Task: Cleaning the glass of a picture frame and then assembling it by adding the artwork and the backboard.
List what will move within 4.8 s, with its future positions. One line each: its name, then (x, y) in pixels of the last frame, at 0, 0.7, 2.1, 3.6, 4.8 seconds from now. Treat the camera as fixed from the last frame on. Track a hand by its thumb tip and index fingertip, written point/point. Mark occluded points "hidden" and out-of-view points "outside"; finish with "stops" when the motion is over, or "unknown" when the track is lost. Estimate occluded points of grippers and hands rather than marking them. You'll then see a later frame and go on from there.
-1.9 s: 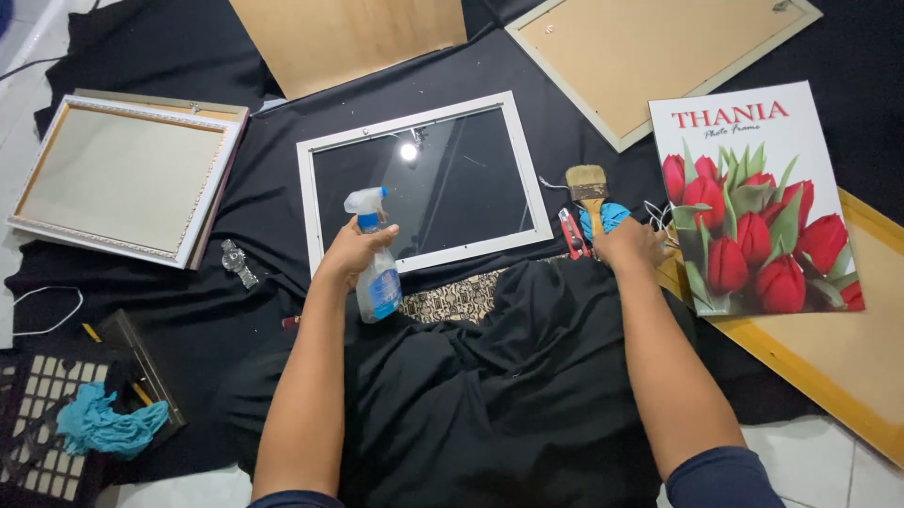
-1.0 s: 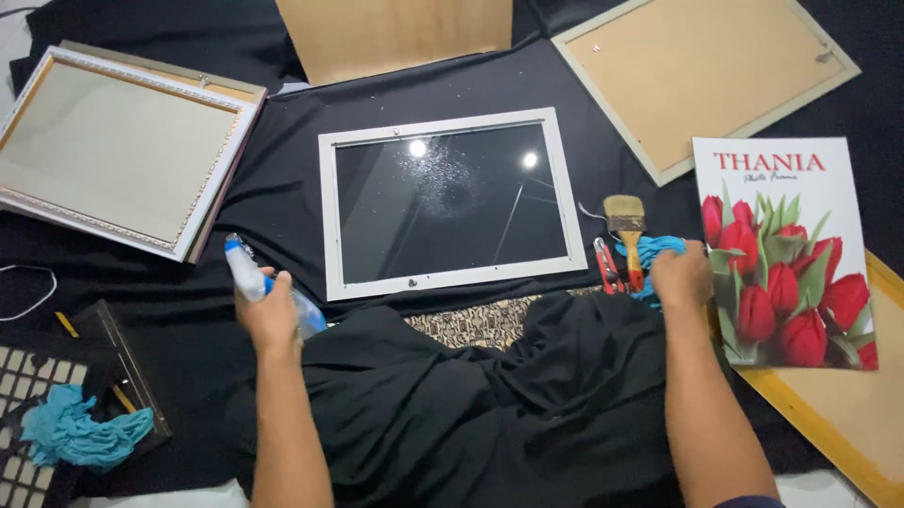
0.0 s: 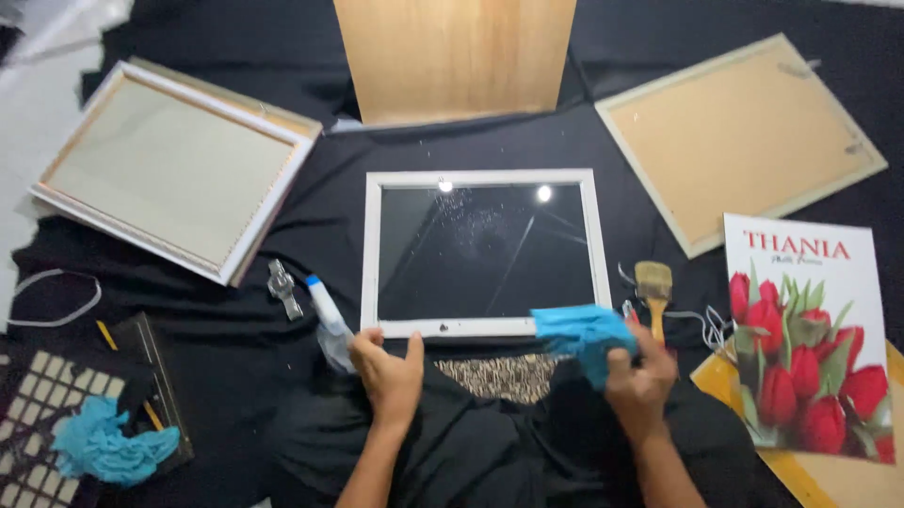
glass cleaner spray bottle: (335, 339) (325, 333) (293, 364) stops
blue cleaning cloth: (588, 334) (566, 383) (542, 367) (530, 344) (518, 334)
left hand: (415, 339)/(379, 333) (363, 333)/(330, 298) (515, 325)/(519, 326) (510, 310)/(525, 339) (490, 289)/(474, 302)
right hand: (618, 350)/(619, 324) (534, 388)/(531, 366) (581, 336)/(554, 354) (524, 409)/(534, 373) (534, 337)/(524, 315)

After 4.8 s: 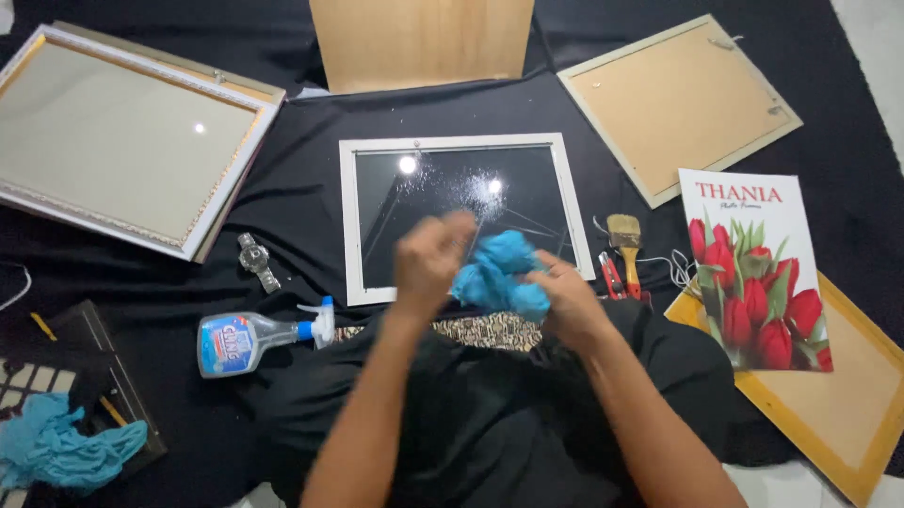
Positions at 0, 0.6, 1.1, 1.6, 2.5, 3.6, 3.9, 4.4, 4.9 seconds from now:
blue cleaning cloth: (500, 277) (533, 203) (528, 207) (418, 237) (484, 186) (542, 149) (412, 167) (555, 156) (402, 154)
left hand: (481, 226)/(462, 242) (375, 232)/(339, 228) (363, 246)/(343, 231) (364, 245)/(345, 230) (372, 247)/(345, 233) (375, 243)/(350, 223) (378, 244)/(353, 221) (372, 240)/(358, 221) (370, 243)/(351, 222)
right hand: (516, 277)/(505, 258) (524, 212)/(530, 203) (509, 224)/(521, 203) (426, 266)/(413, 232) (485, 224)/(469, 198) (527, 172)/(533, 162) (386, 194)/(382, 167) (542, 162)/(551, 148) (383, 186)/(376, 160)

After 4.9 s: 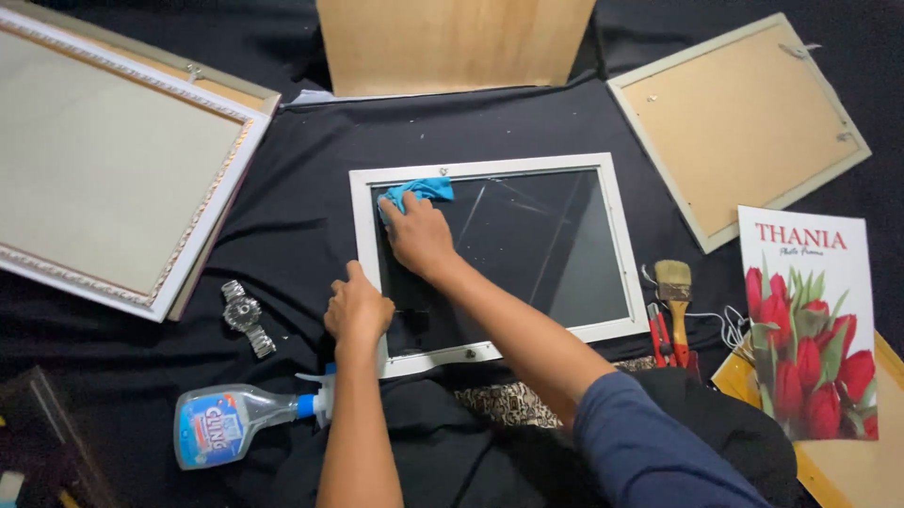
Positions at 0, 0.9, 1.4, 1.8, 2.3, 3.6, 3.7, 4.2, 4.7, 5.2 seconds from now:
blue cleaning cloth: (417, 193) (429, 222) (559, 222) (443, 259) (519, 255) (473, 272) (547, 252) (415, 297) (381, 206) (380, 233)
left hand: (377, 302)/(355, 273) (380, 304)/(359, 276) (385, 303)/(356, 272) (384, 303)/(357, 272) (382, 299)/(355, 272) (370, 304)/(338, 275) (372, 303)/(338, 274) (357, 298)/(339, 273) (349, 290)/(339, 272) (361, 290)/(346, 272)
right hand: (392, 229)/(385, 200) (431, 250)/(420, 229) (543, 251)/(544, 232) (455, 292)/(437, 275) (492, 293)/(491, 272) (514, 309)/(491, 291) (569, 287)/(549, 265) (432, 334)/(409, 327) (384, 245)/(366, 235) (396, 273)/(386, 264)

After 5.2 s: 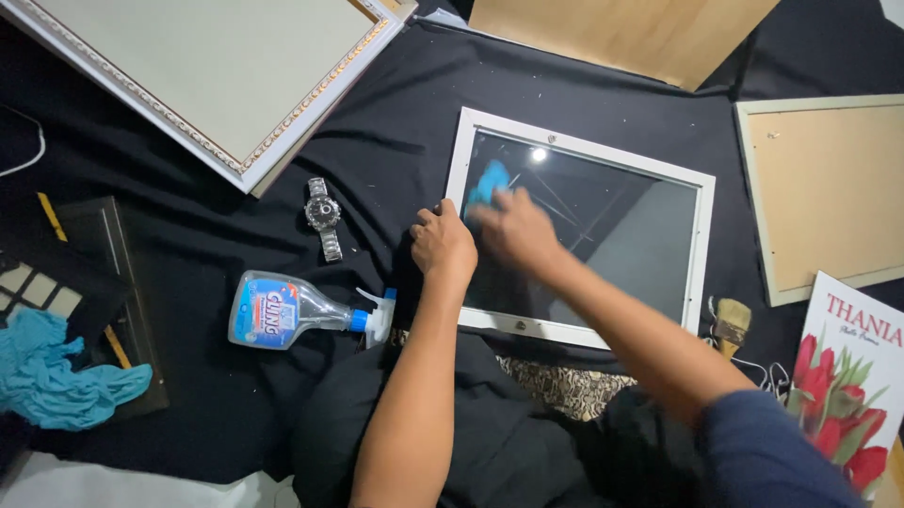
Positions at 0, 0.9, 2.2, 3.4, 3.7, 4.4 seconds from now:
blue cleaning cloth: (489, 186) (506, 166) (523, 313) (536, 314) (544, 331) (581, 180)
left hand: (451, 234)/(440, 212) (453, 244)/(437, 212) (508, 335)/(508, 317) (514, 336)/(531, 318) (528, 355)/(538, 337) (569, 185)/(581, 173)
right hand: (488, 231)/(482, 218) (516, 201)/(500, 192) (520, 380)/(526, 356) (526, 421)/(541, 388) (614, 398)/(613, 360) (610, 338)/(643, 314)

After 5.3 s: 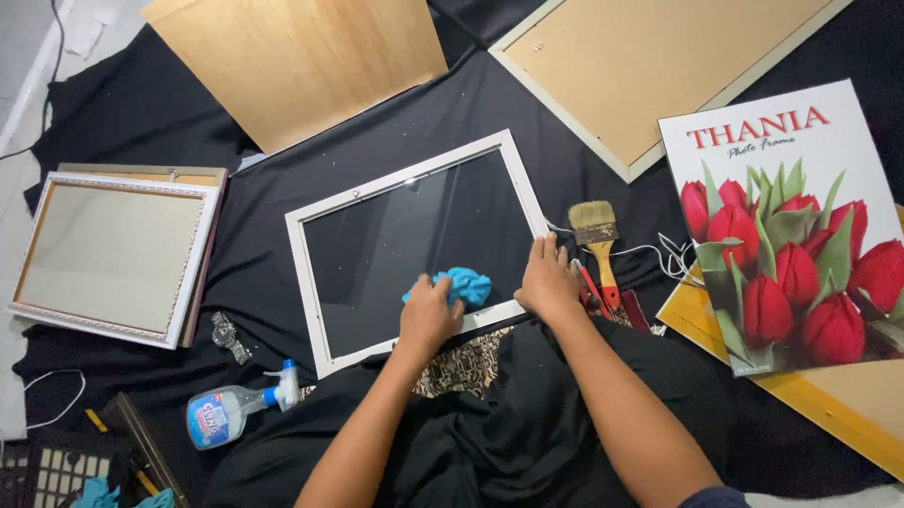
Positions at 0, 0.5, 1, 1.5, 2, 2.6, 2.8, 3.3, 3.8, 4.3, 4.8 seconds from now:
blue cleaning cloth: (458, 286) (438, 178) (494, 287) (507, 196) (507, 207) (511, 250) (503, 186) (507, 247) (506, 271) (466, 195) (488, 311)
left hand: (454, 304)/(447, 287) (432, 191)/(429, 179) (495, 316)/(497, 297) (489, 205)/(487, 194) (503, 237)/(503, 220) (511, 269)/(505, 254) (491, 198)/(486, 182) (501, 274)/(500, 262) (494, 280)/(485, 268) (462, 217)/(459, 205) (483, 343)/(482, 314)
right hand: (519, 295)/(544, 240) (533, 283)/(548, 235) (541, 294)/(548, 247) (531, 291)/(550, 244) (539, 287)/(552, 243) (544, 295)/(554, 258) (544, 289)/(551, 257) (547, 287)/(552, 255) (546, 291)/(555, 262) (534, 291)/(555, 260) (541, 290)/(560, 276)

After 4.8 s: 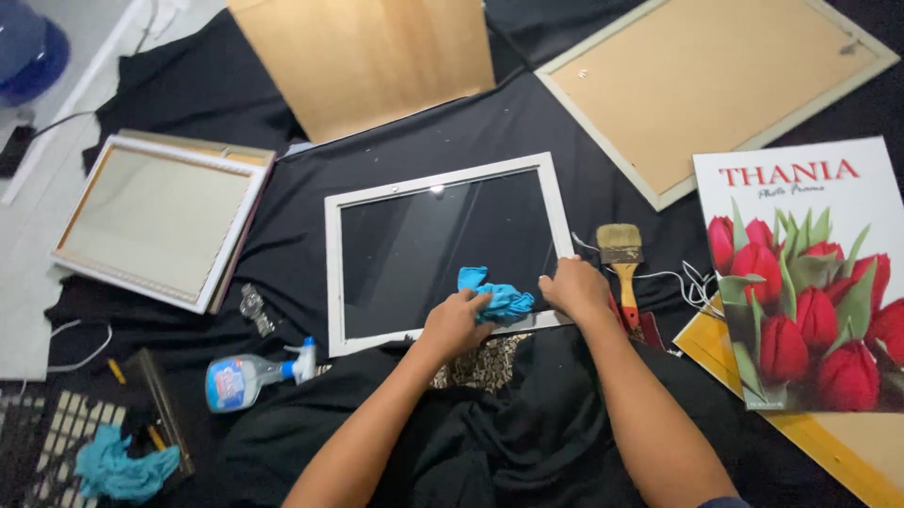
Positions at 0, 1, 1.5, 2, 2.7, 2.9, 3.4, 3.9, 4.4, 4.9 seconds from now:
blue cleaning cloth: (494, 296) (449, 244) (432, 222) (415, 210) (394, 299) (383, 220) (378, 285) (342, 212) (378, 239) (366, 213)
left hand: (487, 325)/(489, 298) (357, 285)/(339, 264) (349, 281)/(334, 264) (347, 281)/(329, 267) (346, 279)/(330, 268) (345, 280)/(329, 269) (332, 279)/(309, 263) (341, 285)/(320, 261) (355, 288)/(331, 265) (356, 290)/(336, 265)
right hand: (547, 280)/(565, 273) (461, 247)/(454, 226) (439, 248)/(436, 231) (425, 211)/(412, 189) (414, 302)/(397, 289) (389, 219)/(382, 206) (370, 331)/(366, 329) (345, 216)/(337, 210) (403, 253)/(398, 237) (382, 232)/(381, 215)

